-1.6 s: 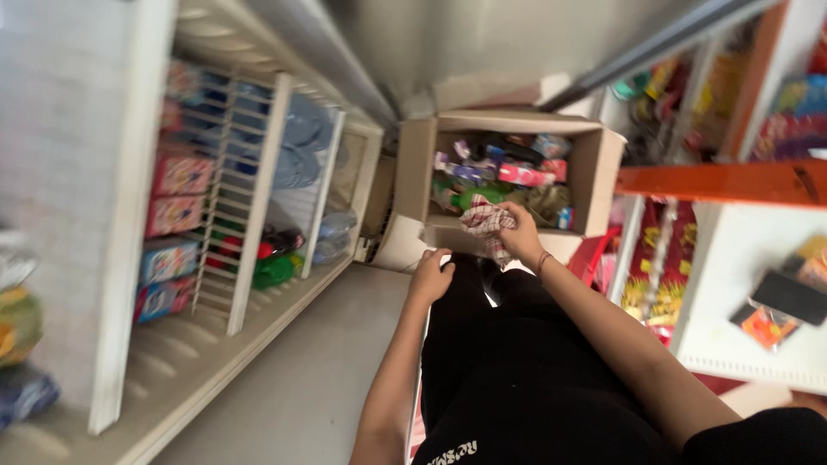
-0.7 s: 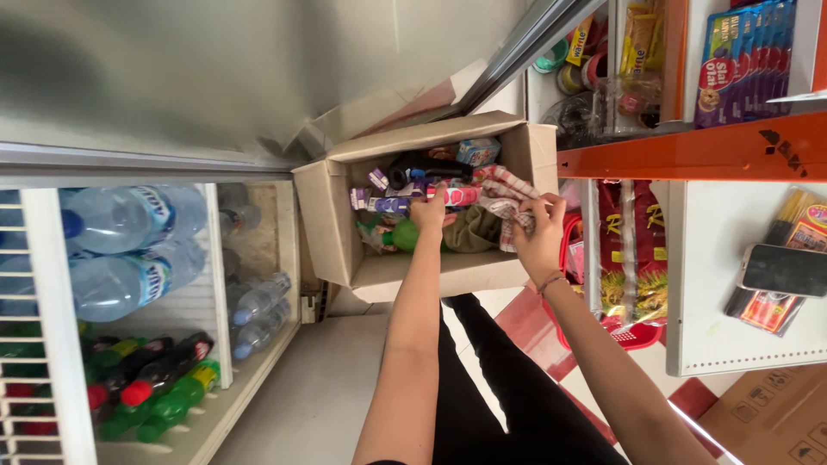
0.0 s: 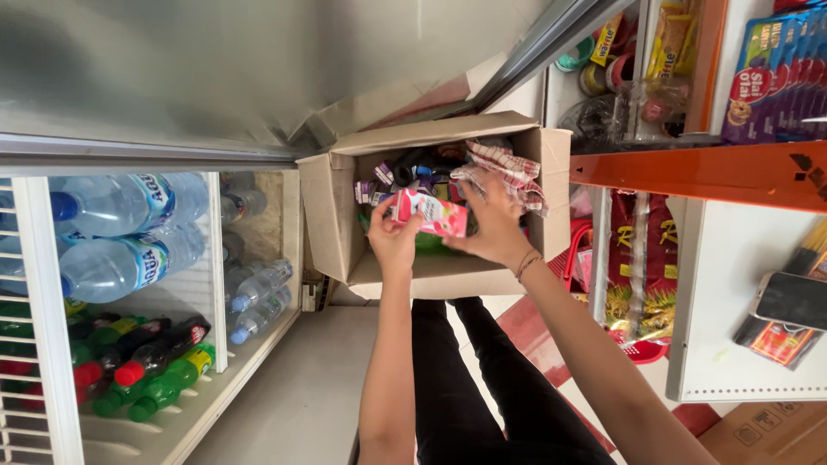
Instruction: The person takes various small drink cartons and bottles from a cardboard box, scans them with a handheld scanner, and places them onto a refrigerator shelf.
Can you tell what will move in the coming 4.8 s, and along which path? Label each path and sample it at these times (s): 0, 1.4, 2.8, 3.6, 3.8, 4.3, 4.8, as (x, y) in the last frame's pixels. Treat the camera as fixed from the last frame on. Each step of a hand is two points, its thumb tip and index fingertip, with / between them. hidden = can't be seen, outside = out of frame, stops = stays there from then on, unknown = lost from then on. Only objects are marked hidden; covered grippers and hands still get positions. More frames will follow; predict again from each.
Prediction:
black handheld barcode scanner: (420, 165) (417, 219) (300, 430) hidden hidden hidden hidden
pink strawberry yogurt drink carton: (430, 213) (488, 225) (419, 281) hidden hidden hidden hidden
left hand: (420, 214)/(397, 197) (436, 258)/(412, 213) outside/(382, 457) unknown
right hand: (452, 241)/(466, 183) (488, 225)/(479, 211) (444, 326)/(410, 246) unknown

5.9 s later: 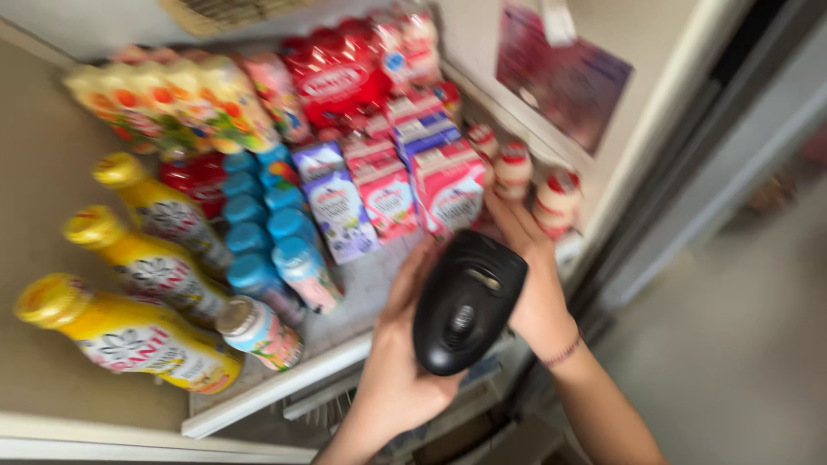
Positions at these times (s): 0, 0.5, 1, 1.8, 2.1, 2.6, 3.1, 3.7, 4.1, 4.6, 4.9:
black handheld barcode scanner: (467, 302) (594, 424) outside outside outside outside outside outside outside outside outside
left hand: (462, 349)/(469, 280) (601, 459)/(597, 443) outside outside outside outside outside outside outside outside outside
right hand: (472, 247)/(485, 186) (619, 441)/(628, 422) outside outside outside outside outside outside outside outside outside

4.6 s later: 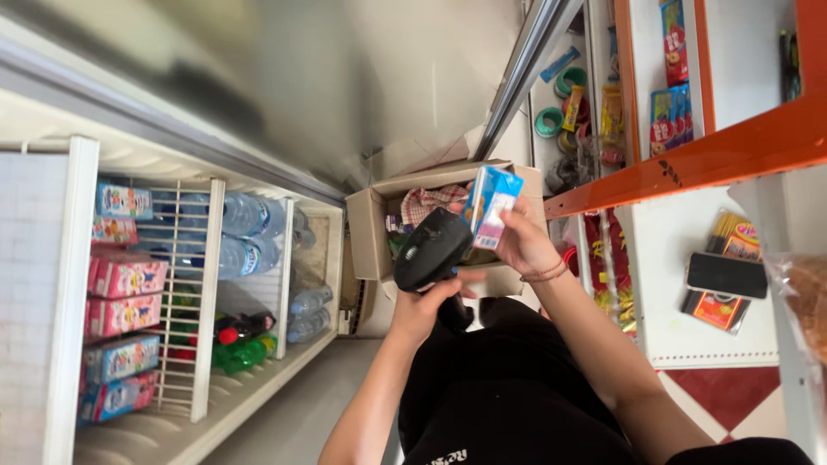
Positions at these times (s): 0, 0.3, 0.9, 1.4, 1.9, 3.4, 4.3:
black handheld barcode scanner: (433, 252) (485, 291) (495, 313) (368, 344) (230, 440) outside (345, 274)
small blue and pink milk carton: (491, 207) (513, 190) (493, 198) (404, 247) (255, 338) (123, 432) (160, 416)
left hand: (459, 282)/(463, 249) (498, 318)/(485, 295) (516, 337)/(501, 320) (405, 356)/(392, 346) (262, 428)/(239, 426) (143, 456)/(134, 462) (358, 288)/(350, 281)
right hand: (504, 214)/(477, 190) (521, 202)/(511, 172) (500, 219)/(488, 182) (398, 291)/(370, 252) (237, 392)/(193, 371) (86, 459)/outside (401, 267)/(398, 251)

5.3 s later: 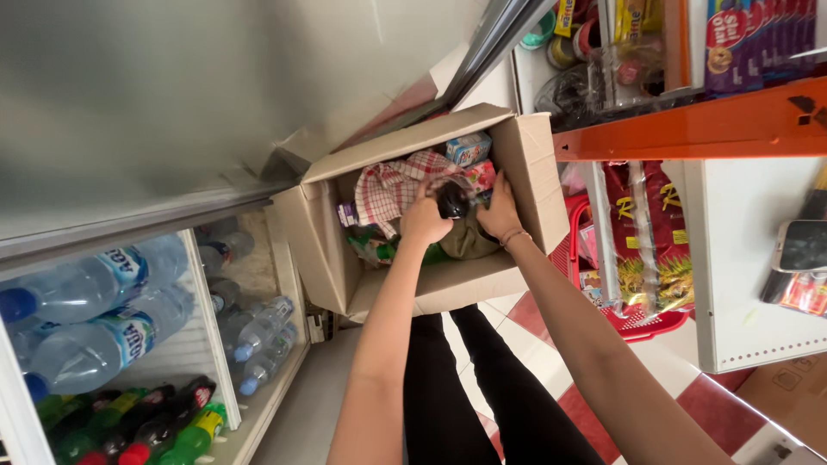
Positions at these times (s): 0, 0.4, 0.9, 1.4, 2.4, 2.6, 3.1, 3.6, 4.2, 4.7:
red and white checkered cloth: (398, 185) (376, 193) (366, 197) stops
black handheld barcode scanner: (450, 200) (408, 196) (426, 220) (469, 334) outside outside outside outside hidden hidden
pink strawberry yogurt drink carton: (479, 176) (466, 183) (457, 193) (520, 260) (636, 288) (631, 281) (569, 338) (269, 434) hidden hidden
left hand: (448, 224)/(433, 203) (420, 214)/(398, 196) (441, 239)/(430, 229) (491, 387)/(489, 355) outside outside outside outside unknown
right hand: (479, 204)/(502, 168) (474, 186)/(496, 174) (479, 202)/(472, 200) (512, 326)/(488, 270) (640, 307)/(617, 258) (635, 306)/(614, 253) (592, 416)/(563, 298) outside unknown

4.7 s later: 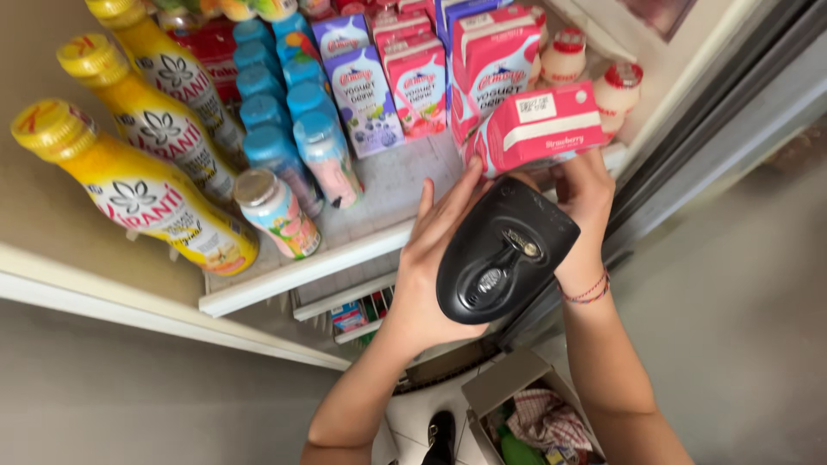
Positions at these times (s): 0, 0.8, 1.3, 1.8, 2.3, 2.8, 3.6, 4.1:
black handheld barcode scanner: (504, 252) (526, 236) (521, 238) (529, 239) (534, 232) (559, 357) outside outside
pink strawberry yogurt drink carton: (540, 132) (529, 133) (531, 135) (530, 138) (543, 129) (471, 115) stops
left hand: (513, 284)/(494, 189) (515, 283)/(499, 173) (511, 282)/(493, 174) (508, 279)/(499, 178) (523, 272)/(511, 184) (563, 383)/(554, 331) outside outside
right hand: (510, 166)/(532, 134) (524, 168)/(524, 135) (522, 171)/(526, 133) (523, 182)/(534, 150) (533, 181)/(547, 131) (595, 321)/(616, 303) outside outside

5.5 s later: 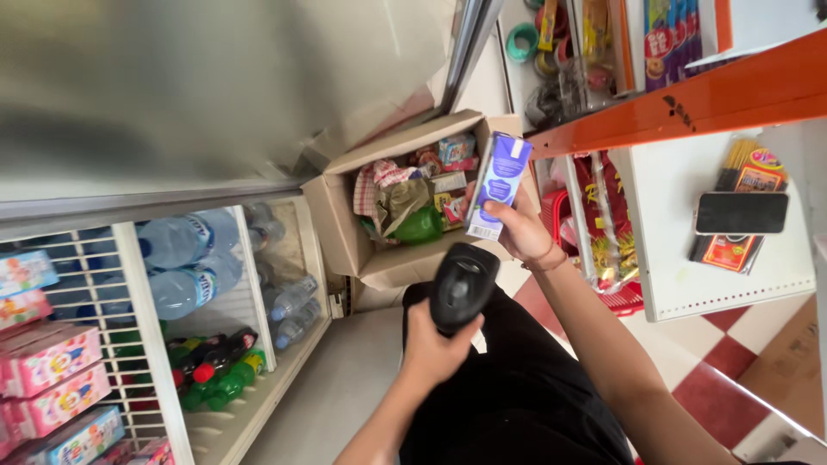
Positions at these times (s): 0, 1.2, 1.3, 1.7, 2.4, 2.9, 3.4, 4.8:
black handheld barcode scanner: (463, 287) outside outside hidden hidden hidden hidden (288, 298)
purple blueberry yogurt drink carton: (498, 186) outside hidden hidden hidden hidden hidden hidden
left hand: (478, 319)/(469, 305) outside unknown
right hand: (484, 206)/(478, 179) outside unknown

